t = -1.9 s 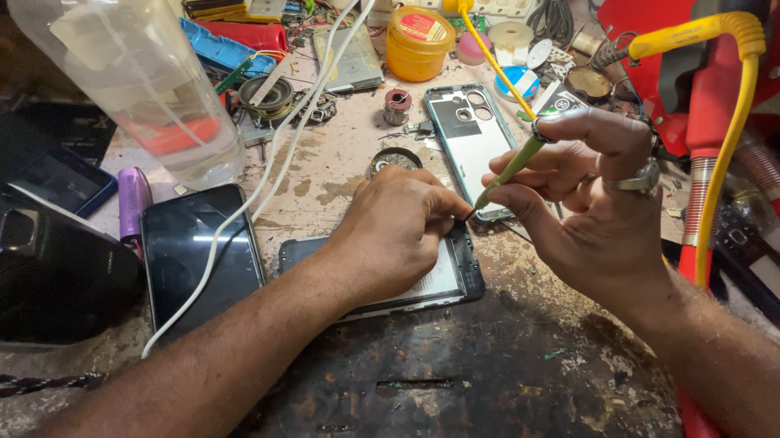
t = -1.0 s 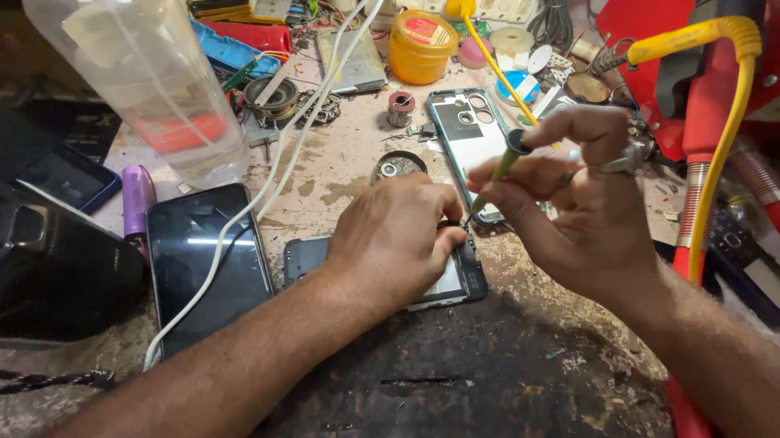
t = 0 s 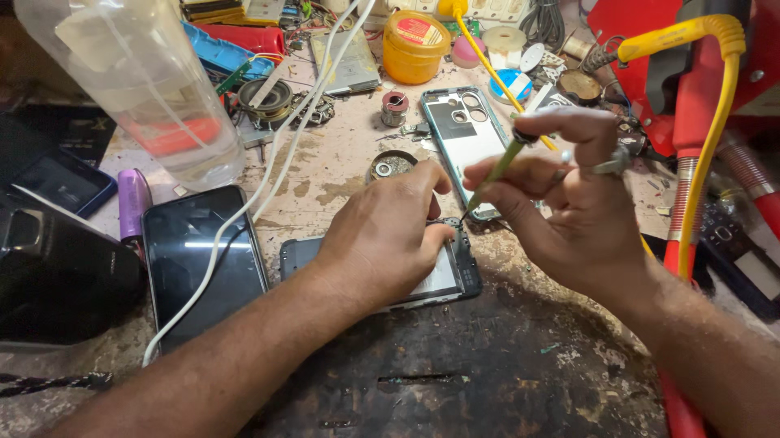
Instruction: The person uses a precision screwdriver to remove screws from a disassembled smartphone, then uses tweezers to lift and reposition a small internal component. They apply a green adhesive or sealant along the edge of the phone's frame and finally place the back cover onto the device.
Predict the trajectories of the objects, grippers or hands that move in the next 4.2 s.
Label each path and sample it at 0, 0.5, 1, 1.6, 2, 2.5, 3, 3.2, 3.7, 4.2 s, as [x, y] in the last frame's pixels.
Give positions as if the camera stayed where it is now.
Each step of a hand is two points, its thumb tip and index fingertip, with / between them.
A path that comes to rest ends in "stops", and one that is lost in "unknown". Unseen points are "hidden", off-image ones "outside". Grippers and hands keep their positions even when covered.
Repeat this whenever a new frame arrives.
green precision screwdriver: [497, 169] [495, 170] [493, 167] [498, 171] [494, 168] [519, 156] [525, 152] [531, 149] [537, 148] [539, 155]
left hand: [440, 227]/[439, 190] [411, 214]/[434, 181] [414, 218]/[437, 181] [416, 215]/[442, 177] [421, 212]/[442, 179] [422, 212]/[443, 180] [455, 226]/[458, 186] [464, 238]/[467, 199] [470, 234]/[461, 223] [471, 232]/[457, 224]
right hand: [487, 190]/[531, 128] [496, 176]/[544, 128] [487, 187]/[536, 136] [483, 192]/[540, 140] [483, 185]/[537, 124] [506, 175]/[572, 124] [510, 169]/[579, 113] [510, 168]/[593, 99] [513, 168]/[602, 103] [516, 180]/[546, 143]

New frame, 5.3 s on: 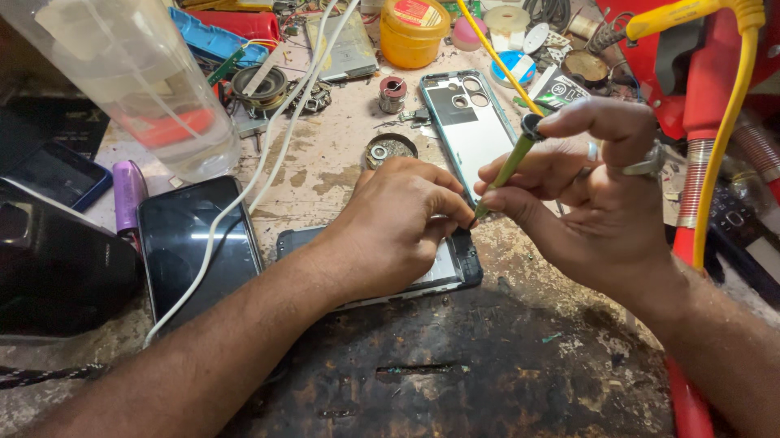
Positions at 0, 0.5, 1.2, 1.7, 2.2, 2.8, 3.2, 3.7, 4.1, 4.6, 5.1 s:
green precision screwdriver: [509, 168] [508, 175] [521, 176] [504, 179] [501, 186] [499, 193] [542, 147] [549, 130] [543, 135] [523, 147] [530, 145]
left hand: [452, 227]/[470, 226] [444, 213]/[461, 207] [434, 228]/[430, 225] [456, 256]/[433, 221] [454, 315]/[440, 213] [459, 301]/[445, 199] [458, 305]/[452, 198] [459, 306]/[446, 199] [459, 304]/[452, 190] [463, 305]/[446, 194] [472, 258]/[453, 200]
right hand: [498, 197]/[554, 129] [506, 196]/[559, 139] [502, 189]/[560, 129] [489, 207]/[536, 146] [485, 219]/[533, 154] [482, 224]/[537, 162] [516, 180]/[596, 95] [531, 156]/[612, 73] [528, 152]/[603, 91] [511, 168]/[567, 107] [516, 165]/[581, 98]

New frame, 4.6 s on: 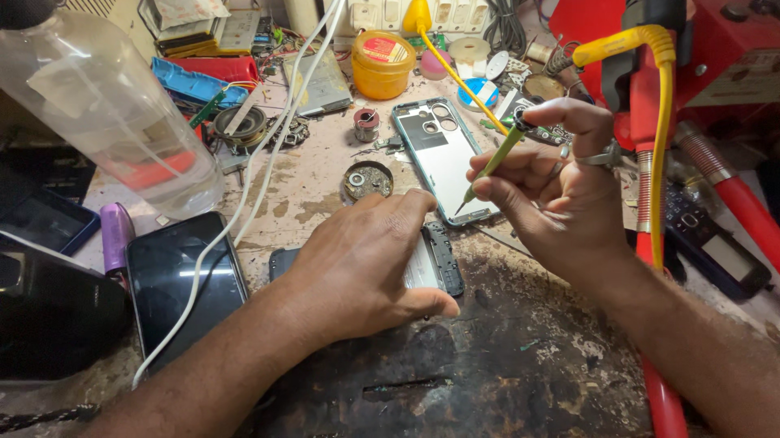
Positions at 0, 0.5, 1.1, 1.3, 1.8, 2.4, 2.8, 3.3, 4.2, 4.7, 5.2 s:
green precision screwdriver: [494, 163] [499, 161] [494, 162] [498, 163] [503, 168] [510, 167] [515, 168] [505, 180] [478, 199] [478, 206] [481, 213]
left hand: [449, 318]/[425, 212] [454, 271]/[433, 217] [448, 266]/[429, 222] [449, 256]/[435, 220] [454, 245]/[439, 234] [456, 240]/[441, 234] [459, 238]/[446, 233] [460, 250]/[443, 243] [432, 264]/[449, 257] [431, 261]/[449, 256] [435, 276]/[447, 243]
right hand: [484, 183]/[530, 125] [488, 180]/[540, 117] [487, 180]/[533, 118] [489, 181]/[545, 114] [492, 190]/[562, 115] [499, 184]/[571, 111] [498, 186]/[580, 117] [491, 200]/[562, 127] [472, 232]/[510, 161] [476, 232]/[513, 168] [492, 213]/[530, 173]

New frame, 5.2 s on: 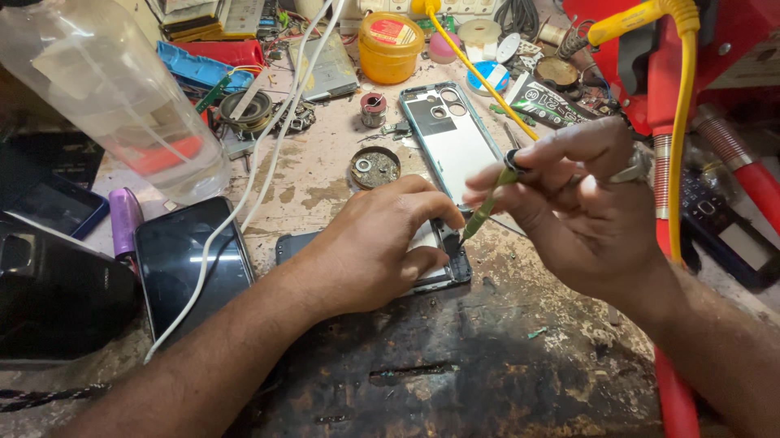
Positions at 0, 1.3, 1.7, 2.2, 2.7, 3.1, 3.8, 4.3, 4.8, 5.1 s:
green precision screwdriver: [490, 201] [474, 201] [479, 197] [478, 206] [480, 199] [475, 214] [508, 155] [499, 159] [499, 159] [506, 155]
left hand: [442, 265]/[454, 232] [442, 275]/[449, 250] [440, 276]/[450, 250] [443, 277]/[445, 242] [444, 276]/[446, 248] [447, 280]/[446, 235] [448, 262]/[446, 225] [440, 237]/[444, 203] stops
right hand: [501, 200]/[541, 159] [478, 226]/[509, 167] [481, 218]/[514, 162] [475, 231]/[507, 179] [473, 233]/[506, 166] [472, 247]/[500, 187] [502, 170]/[555, 120] [495, 176]/[543, 128] [496, 174]/[542, 126] [501, 167]/[554, 119]

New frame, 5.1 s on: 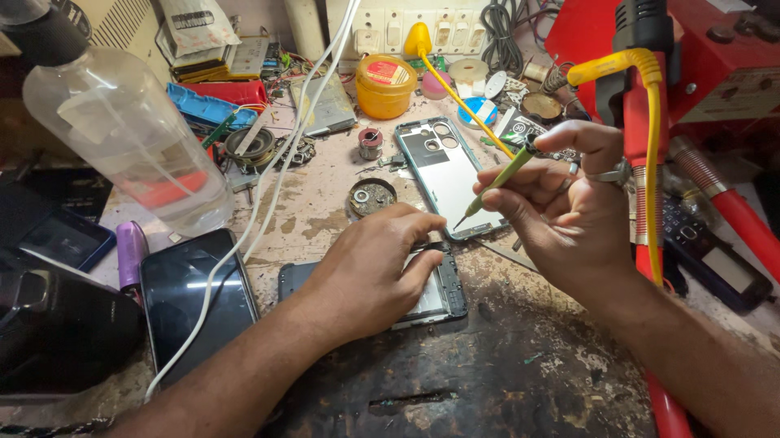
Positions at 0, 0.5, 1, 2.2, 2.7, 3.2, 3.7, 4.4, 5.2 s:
green precision screwdriver: [497, 183] [501, 189] [505, 190] [504, 195] [509, 193] [504, 190] [499, 189] [487, 208] [478, 233]
left hand: [439, 257]/[440, 226] [453, 263]/[439, 239] [452, 253]/[442, 248] [455, 255]/[448, 249] [460, 260]/[447, 253] [460, 258]/[445, 249] [450, 255]/[447, 251] [453, 288]/[454, 277] [439, 303]/[460, 298]
right hand: [493, 194]/[541, 149] [496, 205]/[556, 152] [500, 202]/[563, 148] [491, 224]/[559, 154] [492, 224]/[560, 149] [488, 222]/[557, 148] [484, 217]/[544, 144] [484, 247]/[520, 162] [479, 272]/[484, 206]

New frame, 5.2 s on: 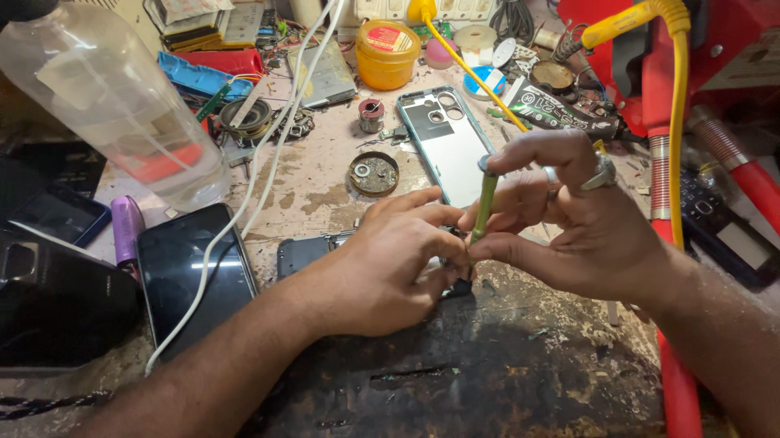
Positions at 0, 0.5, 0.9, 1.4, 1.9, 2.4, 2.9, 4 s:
green precision screwdriver: [483, 211] [481, 220] [487, 227] [506, 241] [493, 247] [485, 236] [491, 241] [489, 246]
left hand: [442, 282]/[464, 277] [440, 284]/[463, 284] [452, 302]/[460, 277] [459, 311]/[461, 282] [457, 311]/[459, 284] [461, 310]/[463, 273] [450, 315]/[444, 253] [441, 317]/[437, 245]
right hand: [483, 250]/[490, 182] [483, 260]/[489, 181] [505, 247]/[519, 186] [518, 242]/[537, 204] [514, 261]/[527, 219] [503, 237]/[517, 199] [493, 273]/[521, 213] [491, 278]/[529, 222]

